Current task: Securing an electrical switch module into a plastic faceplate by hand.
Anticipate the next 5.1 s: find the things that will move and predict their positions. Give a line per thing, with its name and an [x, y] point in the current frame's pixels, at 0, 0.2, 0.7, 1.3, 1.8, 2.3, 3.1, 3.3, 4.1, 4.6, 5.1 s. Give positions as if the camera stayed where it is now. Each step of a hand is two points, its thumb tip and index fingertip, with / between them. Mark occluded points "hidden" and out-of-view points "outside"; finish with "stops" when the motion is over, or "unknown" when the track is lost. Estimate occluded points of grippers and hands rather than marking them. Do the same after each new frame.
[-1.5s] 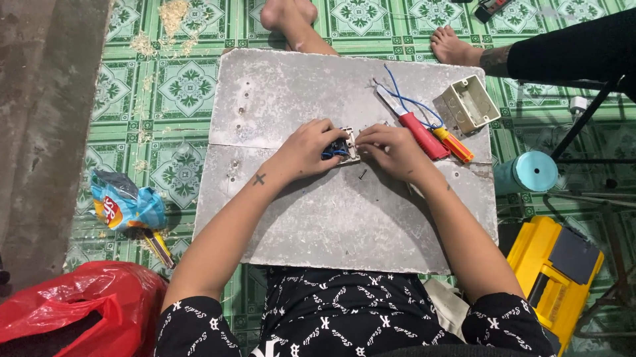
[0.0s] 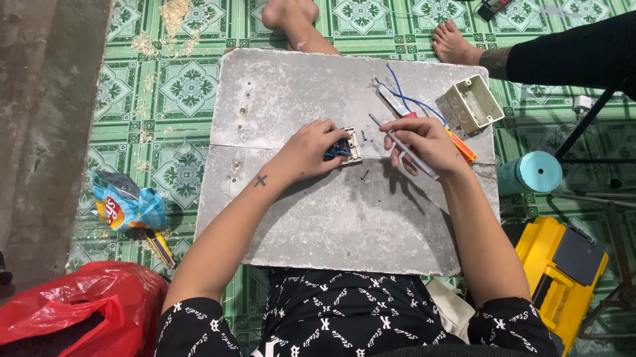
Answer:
thin gray metal screwdriver: [403, 147] [413, 119] [389, 138] [381, 148] [376, 147] [375, 143] [364, 137] [367, 134] [366, 135] [372, 137] [372, 135]
right hand: [398, 133]/[387, 128] [396, 131]/[386, 125] [380, 139]/[374, 148] [373, 149]/[369, 153] [369, 148]/[366, 153] [365, 145]/[360, 137] [363, 134]/[358, 134] [358, 136]/[365, 136] [365, 132]/[363, 125] [368, 131]/[361, 122] [369, 130]/[363, 119]

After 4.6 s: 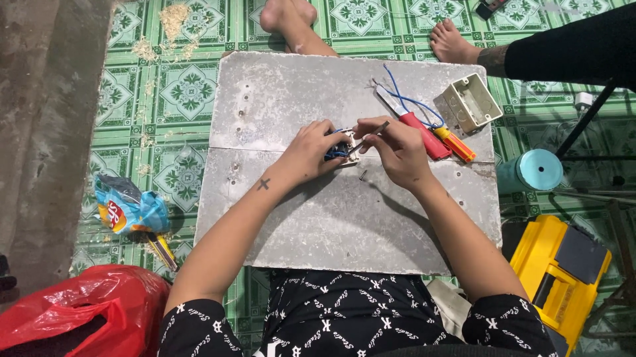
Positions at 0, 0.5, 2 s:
right hand: [365, 131]/[358, 123] [366, 131]/[359, 120] [358, 141]/[365, 137]

